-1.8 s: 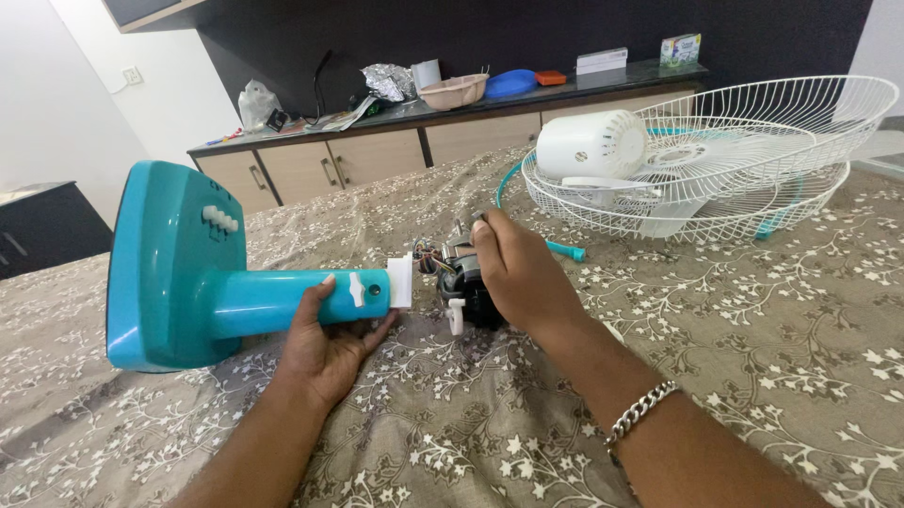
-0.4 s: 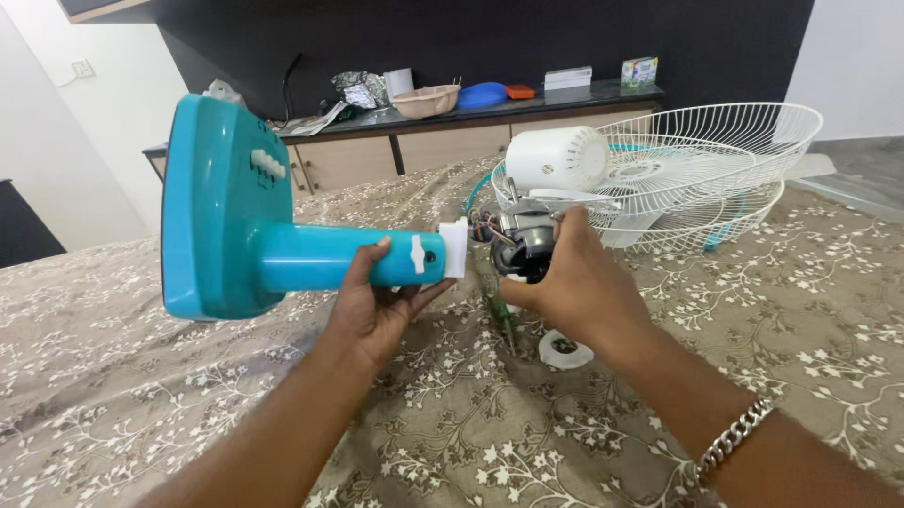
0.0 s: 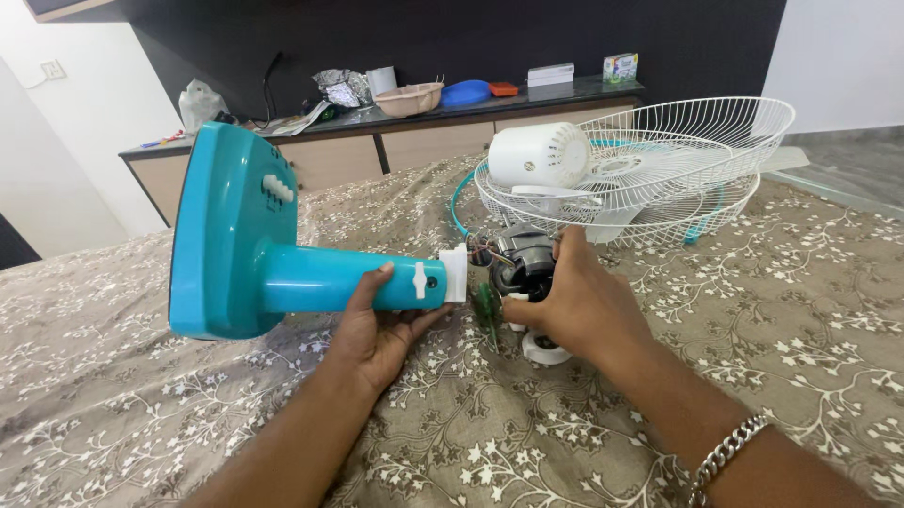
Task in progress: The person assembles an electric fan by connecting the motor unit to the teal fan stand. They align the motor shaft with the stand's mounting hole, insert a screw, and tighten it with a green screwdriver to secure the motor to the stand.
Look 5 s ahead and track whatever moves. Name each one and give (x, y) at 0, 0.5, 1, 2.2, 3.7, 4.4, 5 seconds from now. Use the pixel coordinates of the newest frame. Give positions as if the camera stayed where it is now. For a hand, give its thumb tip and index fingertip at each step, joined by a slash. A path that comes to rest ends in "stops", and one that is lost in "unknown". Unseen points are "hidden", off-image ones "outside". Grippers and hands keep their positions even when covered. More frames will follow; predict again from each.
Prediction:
teal fan stand: (266, 264) (264, 270) (264, 270) (259, 278) (256, 274) (249, 274) (259, 268)
small metal screw: hidden hidden (411, 300) (402, 346) hidden (409, 362) (406, 355)
left hand: (387, 268)/(403, 272) (386, 271)/(406, 273) (386, 268)/(402, 274) (383, 270)/(407, 277) (376, 273)/(401, 277) (367, 273)/(396, 277) (382, 271)/(397, 277)
right hand: (508, 315)/(564, 247) (496, 231)/(533, 244) (427, 312)/(422, 301) (405, 369)/(429, 364) (396, 374)/(427, 379) (395, 384)/(435, 374) (402, 372)/(427, 364)

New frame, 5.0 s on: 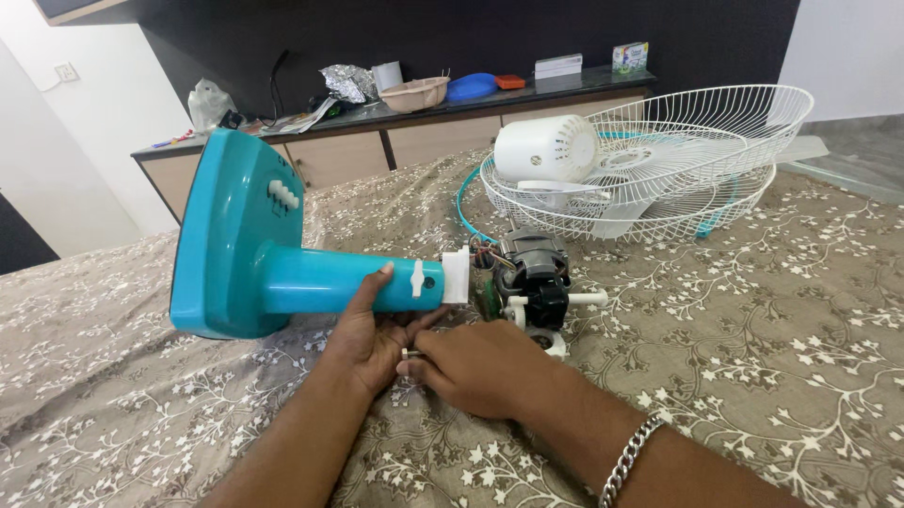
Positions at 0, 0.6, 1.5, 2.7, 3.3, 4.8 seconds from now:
teal fan stand: (264, 267) (269, 270) (274, 264) (273, 263) (277, 260) (299, 242)
left hand: (386, 269)/(402, 275) (392, 268)/(408, 271) (397, 268)/(408, 277) (401, 275)/(411, 277) (396, 270)/(424, 288) (393, 272)/(395, 270)
right hand: (407, 370)/(433, 361) (402, 378)/(424, 355) (421, 319)/(408, 295) (443, 291)/(452, 280) (389, 380)/(408, 360) (504, 251)/(552, 247)

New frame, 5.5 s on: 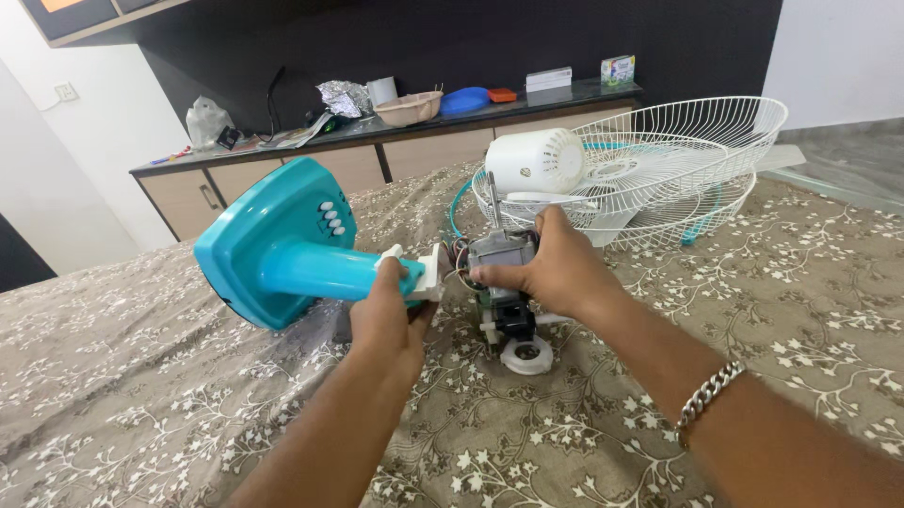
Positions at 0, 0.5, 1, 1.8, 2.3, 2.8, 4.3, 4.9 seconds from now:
teal fan stand: (285, 261) (271, 245) (252, 264) (166, 327) stops
metal fan motor: (504, 275) (463, 252) (447, 262) (432, 291) (437, 289) (431, 290) (441, 348) (441, 348)
left hand: (400, 263)/(403, 272) (362, 261)/(362, 258) (358, 291)/(360, 292) (363, 307)/(346, 280) (361, 305)/(350, 285) (305, 272)/(344, 276) (336, 291)/(353, 297) (333, 291)/(351, 294)
right hand: (471, 278)/(534, 222) (446, 300)/(489, 223) (438, 305)/(473, 246) (428, 338)/(467, 286) (427, 341)/(459, 254) (434, 341)/(463, 288) (375, 284)/(378, 273) (373, 293)/(377, 279)

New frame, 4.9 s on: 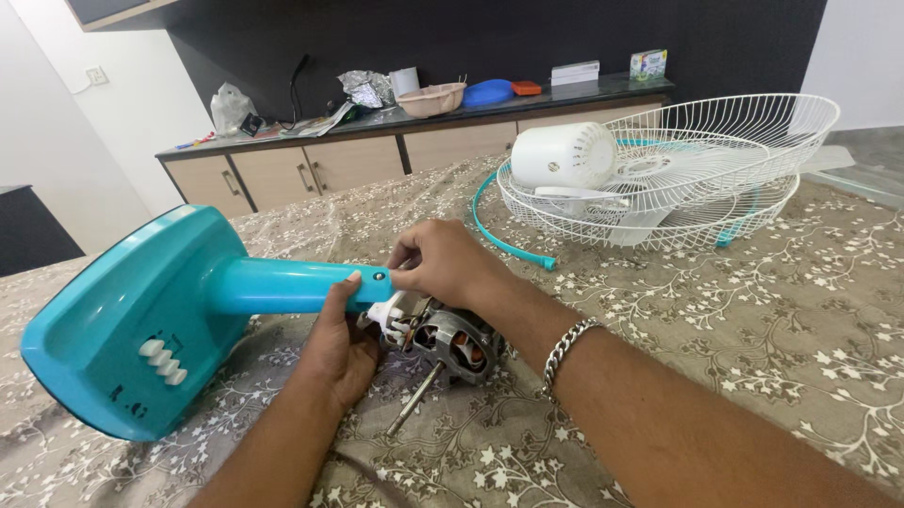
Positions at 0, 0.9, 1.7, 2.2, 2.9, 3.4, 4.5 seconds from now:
teal fan stand: (195, 303) (194, 296) (196, 298) (197, 299) (195, 295) (195, 294) (205, 279)
right hand: (394, 281)/(398, 267) (384, 272)/(382, 264) (384, 279)/(382, 263) (382, 283)/(393, 267) (376, 279)/(377, 256) (376, 274)/(374, 257) (361, 288)/(358, 268)

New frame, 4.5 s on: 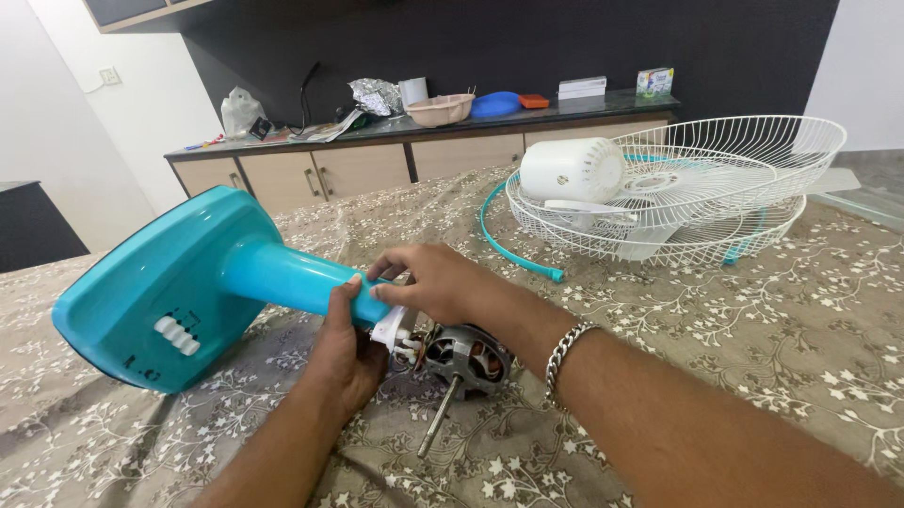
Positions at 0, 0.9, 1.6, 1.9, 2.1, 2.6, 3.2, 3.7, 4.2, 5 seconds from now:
teal fan stand: (219, 282) (216, 285) (222, 282) (223, 284) (221, 285) (221, 286) (222, 287) (226, 287) (191, 298) (189, 269)
metal fan motor: (468, 357) (468, 357) (468, 357) (468, 357) (468, 357) (468, 357) (475, 336) (455, 314) (467, 303) (448, 304)
left hand: (353, 278)/(379, 281) (352, 282)/(382, 278) (355, 281)/(383, 276) (355, 282)/(380, 279) (353, 281)/(383, 280) (356, 282)/(376, 287) (357, 285)/(375, 285) (328, 270)/(354, 274) (282, 271)/(340, 273) (303, 270)/(289, 311)
right hand: (372, 296)/(370, 276) (371, 301)/(382, 278) (370, 296)/(374, 273) (375, 299)/(373, 275) (368, 297)/(376, 276) (376, 242)/(404, 267) (449, 410)/(418, 404) (451, 323)/(448, 302) (475, 214)/(459, 245) (429, 217)/(435, 249)

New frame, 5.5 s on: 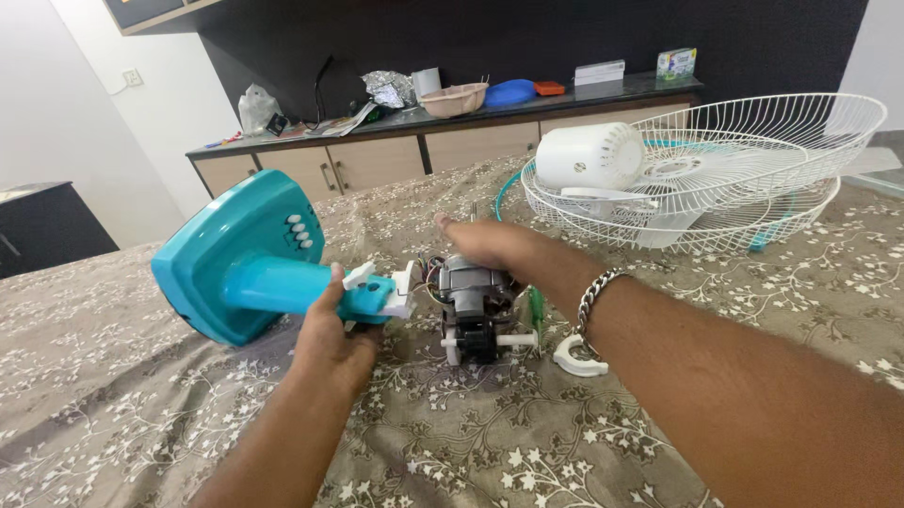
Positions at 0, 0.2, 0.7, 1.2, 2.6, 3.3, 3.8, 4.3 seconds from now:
teal fan stand: (254, 275) (249, 277) (245, 282) (237, 288) (222, 302) (221, 302) (227, 293) (230, 278)
metal fan motor: (473, 301) (480, 298) (479, 306) (479, 308) (494, 298) stops
left hand: (332, 271)/(343, 280) (340, 276)/(350, 281) (341, 280)/(354, 282) (349, 290)/(354, 286) (337, 285)/(362, 283) (343, 285)/(359, 282) (305, 286)/(361, 286) (338, 275)/(370, 278)
right hand: (438, 214)/(464, 237) (457, 213)/(472, 251) (441, 270)/(467, 223) (445, 261)/(478, 291) (359, 299)/(359, 278) (356, 312)/(371, 282) (357, 299)/(353, 275) (368, 292)/(395, 282)

